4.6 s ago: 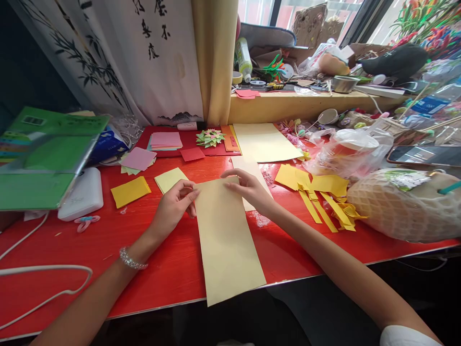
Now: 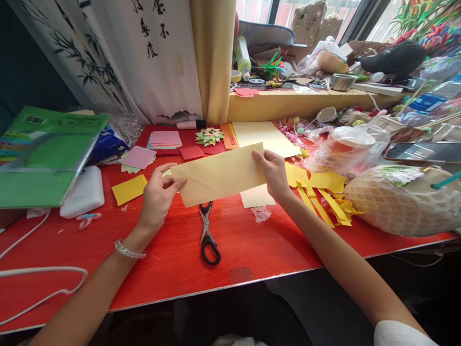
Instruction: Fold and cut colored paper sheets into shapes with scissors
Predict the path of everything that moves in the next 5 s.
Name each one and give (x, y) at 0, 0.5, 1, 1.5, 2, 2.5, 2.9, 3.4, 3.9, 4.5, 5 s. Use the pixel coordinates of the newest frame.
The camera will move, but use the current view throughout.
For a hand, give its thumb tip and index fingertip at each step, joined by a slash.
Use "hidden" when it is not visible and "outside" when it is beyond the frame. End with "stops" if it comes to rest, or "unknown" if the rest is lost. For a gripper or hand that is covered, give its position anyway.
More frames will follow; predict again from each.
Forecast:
left hand: (186, 178)/(177, 164) (187, 180)/(176, 165) (188, 182)/(178, 163) (191, 183)/(185, 164) (193, 184)/(187, 166) (189, 181)/(185, 170) (183, 177)/(183, 180) stops

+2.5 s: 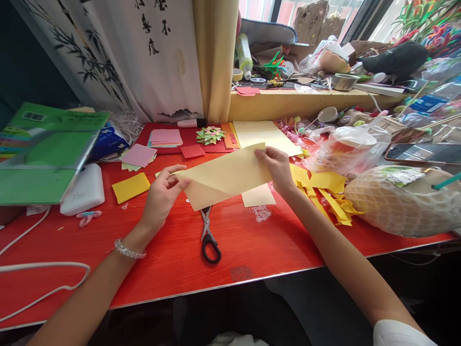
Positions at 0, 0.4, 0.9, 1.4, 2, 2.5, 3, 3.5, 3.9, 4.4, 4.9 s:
folded pale yellow paper sheet: (224, 177) (222, 177) (223, 177) (222, 177) (222, 178) (221, 179) (231, 192) (234, 199) (236, 195) stops
left hand: (190, 179)/(187, 168) (185, 176)/(184, 178) (186, 177)/(185, 179) (185, 176)/(184, 179) (186, 177)/(185, 179) (184, 176)/(183, 181) (201, 191)/(197, 197) (226, 197)/(236, 193) (236, 205)/(250, 202) (239, 212)/(253, 209) (231, 224)/(245, 219)
right hand: (258, 151)/(258, 159) (255, 152)/(258, 162) (256, 151)/(255, 160) (256, 151)/(258, 162) (256, 152)/(257, 162) (255, 152)/(256, 162) (251, 163)/(256, 171) (250, 166)/(259, 173) stops

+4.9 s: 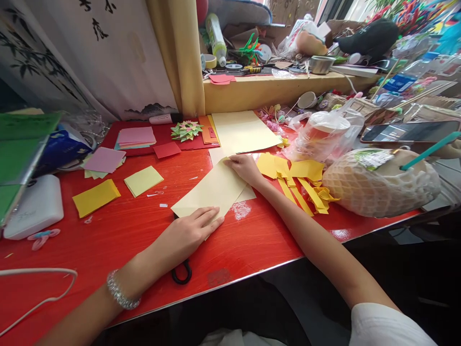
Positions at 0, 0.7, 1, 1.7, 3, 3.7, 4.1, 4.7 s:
folded pale yellow paper sheet: (211, 195) (211, 198) (210, 199) (213, 199) (207, 200) (210, 215) (225, 227) (233, 226)
black-handled scissors: (180, 269) (180, 269) (180, 269) (180, 269) (126, 247) (121, 239) stops
left hand: (207, 227)/(223, 219) (171, 250)/(205, 243) (175, 246)/(207, 242) (174, 247)/(206, 242) (155, 224)/(163, 222) (232, 183)/(224, 173) (219, 170)/(216, 171) (219, 173)/(217, 178)
right hand: (228, 161)/(237, 167) (228, 162)/(237, 168) (221, 169)/(219, 158) (257, 194)/(247, 190) (236, 167)/(236, 160) (233, 166)/(231, 162) (220, 177)/(220, 182) (220, 175)/(217, 180)

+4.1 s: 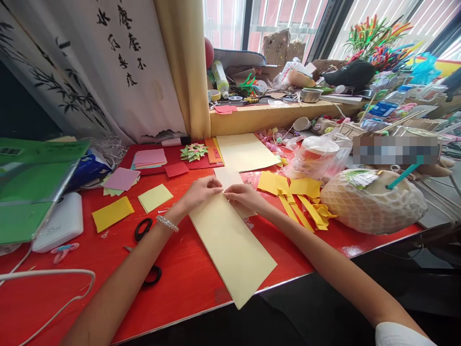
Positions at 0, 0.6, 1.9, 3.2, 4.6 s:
folded pale yellow paper sheet: (230, 242) (238, 241) (230, 228) (160, 179) (228, 249)
left hand: (224, 188)/(222, 189) (224, 191)/(222, 195) (211, 182)/(214, 185) (135, 146)/(138, 144) (223, 191)/(223, 193)

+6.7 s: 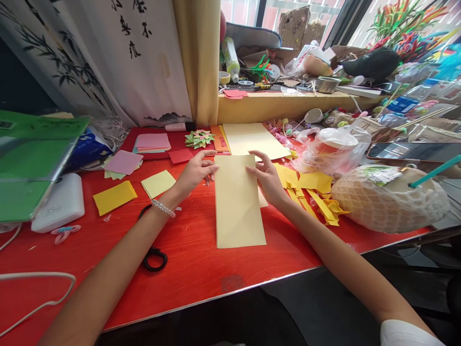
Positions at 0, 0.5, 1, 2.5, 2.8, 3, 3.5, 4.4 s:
folded pale yellow paper sheet: (238, 200) (234, 210) (206, 217) (213, 194) (212, 193) (211, 193) (211, 194) (206, 207)
left hand: (220, 167)/(219, 155) (224, 170)/(223, 163) (225, 168)/(225, 171) (183, 184)/(183, 182) (183, 183)/(182, 181) (183, 183)/(182, 181) (184, 185)/(182, 182) (229, 219)/(239, 216)
right hand: (250, 166)/(250, 152) (247, 170)/(243, 165) (234, 181)/(238, 191) (243, 170)/(240, 173) (244, 170)/(242, 174) (244, 170)/(245, 176) (245, 169)/(247, 178) (234, 188)/(235, 192)

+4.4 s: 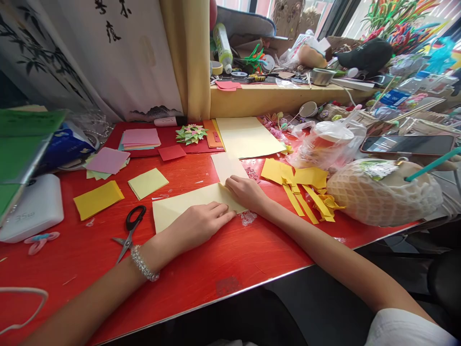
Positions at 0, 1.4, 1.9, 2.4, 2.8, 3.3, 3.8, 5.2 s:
folded pale yellow paper sheet: (200, 207) (199, 212) (198, 211) (196, 207) (194, 208) (191, 204) (217, 202) (193, 215)
left hand: (223, 219)/(234, 216) (130, 268)/(161, 248) (133, 270)/(161, 250) (136, 265)/(161, 250) (145, 266)/(164, 251) (206, 221)/(204, 220) (219, 197)/(217, 211) (204, 191)/(205, 197)
right hand: (228, 186)/(230, 190) (226, 187)/(229, 191) (206, 267)/(196, 233) (246, 223)/(238, 208) (250, 212)/(243, 193) (254, 210)/(246, 188) (234, 183)/(228, 176) (205, 185)/(207, 190)

